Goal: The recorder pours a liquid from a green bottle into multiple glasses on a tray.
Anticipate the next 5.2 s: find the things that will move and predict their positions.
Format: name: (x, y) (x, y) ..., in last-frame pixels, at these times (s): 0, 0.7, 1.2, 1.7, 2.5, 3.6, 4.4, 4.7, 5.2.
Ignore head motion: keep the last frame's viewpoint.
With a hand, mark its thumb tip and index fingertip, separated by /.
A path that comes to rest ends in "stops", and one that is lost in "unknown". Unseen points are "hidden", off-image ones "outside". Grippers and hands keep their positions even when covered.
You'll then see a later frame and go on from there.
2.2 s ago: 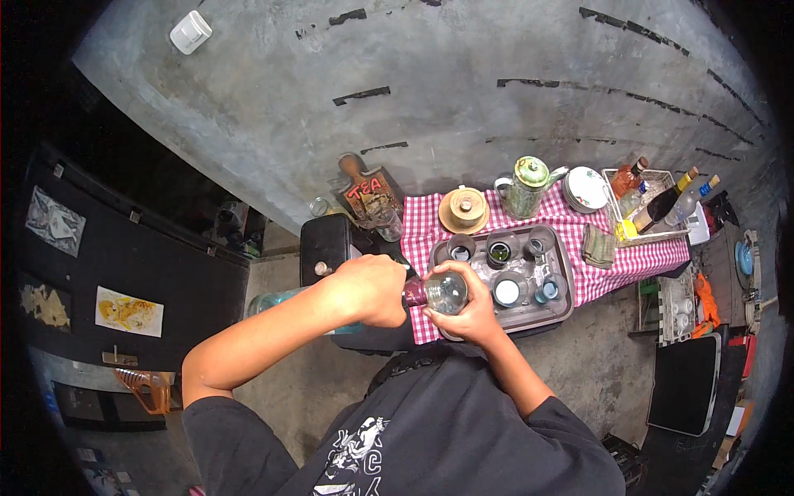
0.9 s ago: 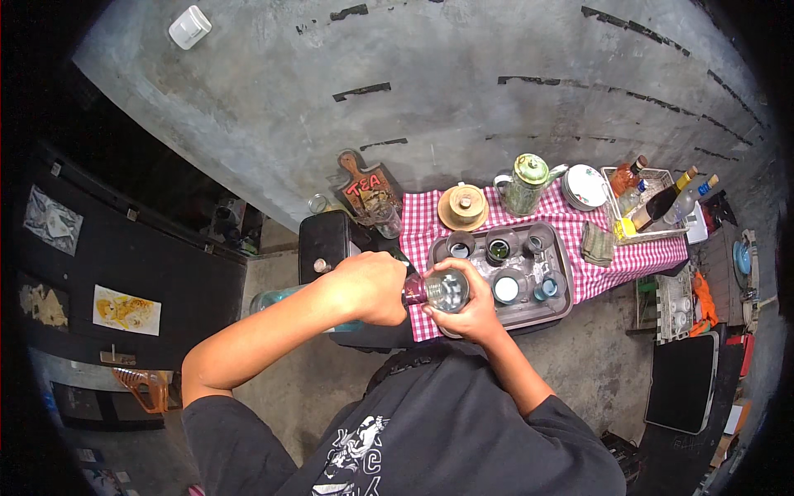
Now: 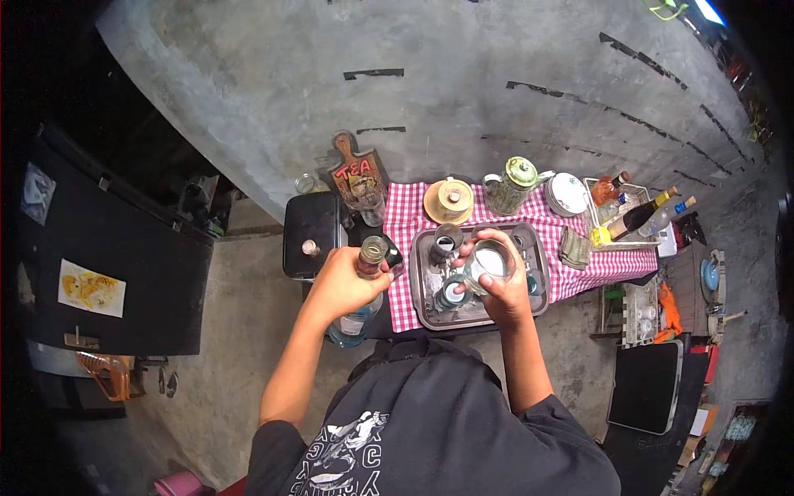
clear glass bottle of blue liquid: (356, 308) (357, 288) (368, 286) (373, 275) (368, 279) stops
clear drinking glass: (489, 264) (450, 289) (451, 300) (450, 293) (478, 290) (510, 282) (516, 283) (510, 282) (500, 281)
left hand: (387, 279)/(381, 276) (373, 278)/(370, 271) (381, 274)/(376, 271) (388, 269)/(373, 250) (404, 337)/(412, 311) (433, 338)/(415, 318) (422, 327)/(412, 307) (423, 324)/(411, 299) (422, 323)/(410, 297)
right hand: (477, 278)/(479, 234) (431, 302)/(446, 260) (430, 313)/(450, 272) (428, 302)/(452, 264) (454, 298)/(476, 263) (499, 299)/(503, 268) (499, 292)/(514, 267) (495, 292)/(508, 266) (487, 289)/(500, 265)

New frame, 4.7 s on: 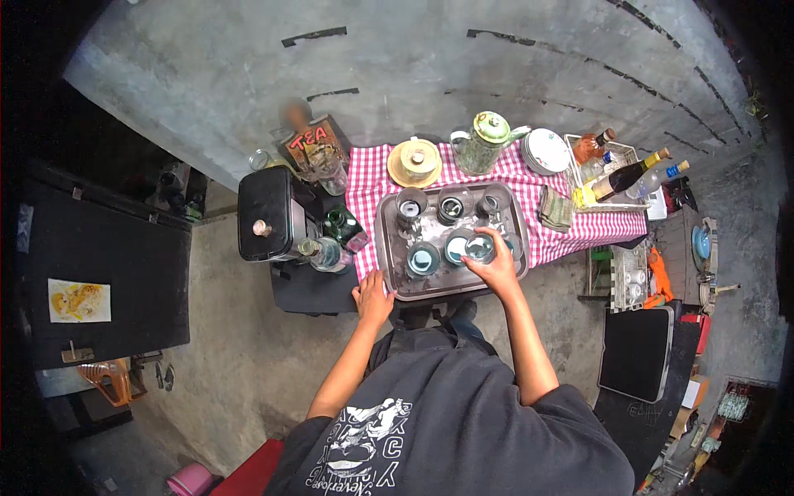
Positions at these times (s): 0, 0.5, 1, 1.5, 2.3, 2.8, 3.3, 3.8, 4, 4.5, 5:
clear drinking glass: (480, 248) (470, 246) (465, 242) (461, 245) (461, 248) (459, 247) (462, 245) stops
right hand: (463, 259)/(477, 231) (456, 256)/(469, 229) (451, 251)/(465, 227) (449, 254)/(464, 228) (450, 256)/(463, 233) (448, 255)/(461, 232) (451, 253)/(463, 230) stops

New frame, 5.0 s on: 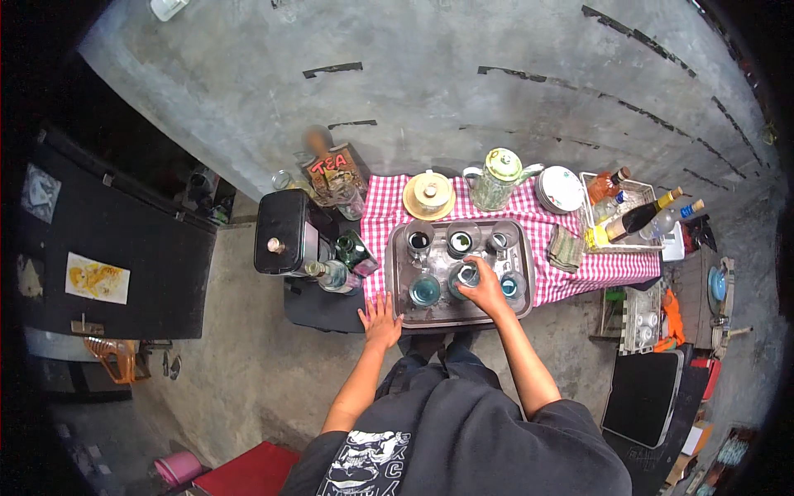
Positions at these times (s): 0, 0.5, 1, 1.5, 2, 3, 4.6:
right hand: (458, 285)/(467, 260) (455, 286)/(462, 260) (455, 290)/(460, 263) (457, 285)/(462, 259) (455, 285)/(462, 259) (456, 284)/(465, 258) (468, 287)/(476, 246)

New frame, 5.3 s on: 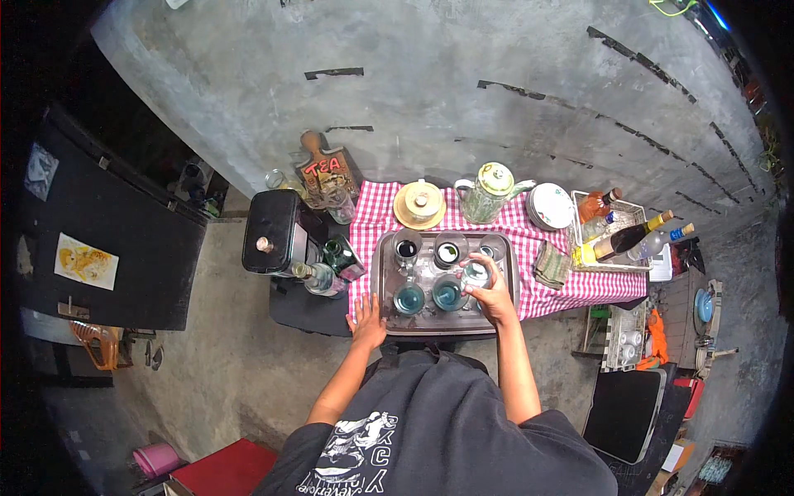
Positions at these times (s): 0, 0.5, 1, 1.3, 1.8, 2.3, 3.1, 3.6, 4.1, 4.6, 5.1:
clear drinking glass: (475, 275) (473, 278) (476, 276) (474, 275) (481, 270) (487, 268) (489, 270) (488, 271) (476, 272) (471, 283) (464, 293)
right hand: (464, 289)/(470, 257) (456, 295)/(465, 260) (459, 290)/(473, 257) (459, 292)/(470, 256) (469, 284)/(477, 251) (476, 284)/(488, 240) (476, 285)/(486, 236) (472, 283)/(480, 247) (459, 284)/(470, 247) (457, 294)/(464, 270) (451, 301)/(462, 280)

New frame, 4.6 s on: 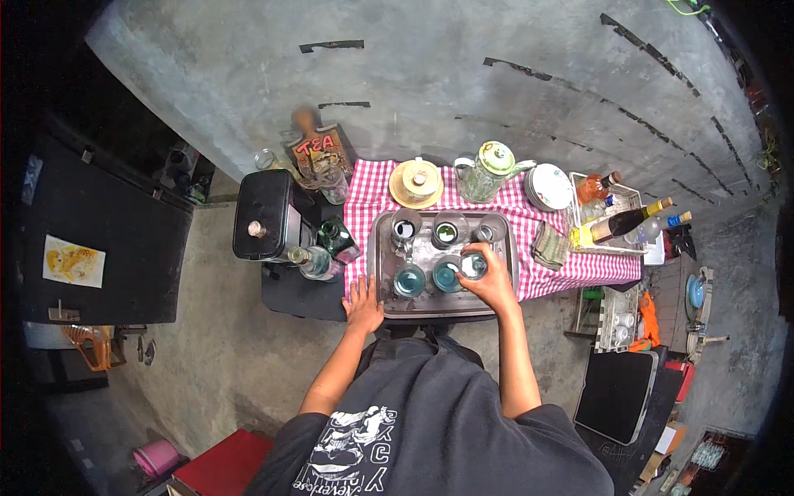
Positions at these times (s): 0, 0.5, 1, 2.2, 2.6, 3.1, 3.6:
clear drinking glass: (474, 264) (466, 274) (464, 271) (452, 273) stops
right hand: (460, 274)/(467, 250) (453, 282)/(463, 260) (452, 279)/(463, 257) (445, 284)/(453, 261) stops

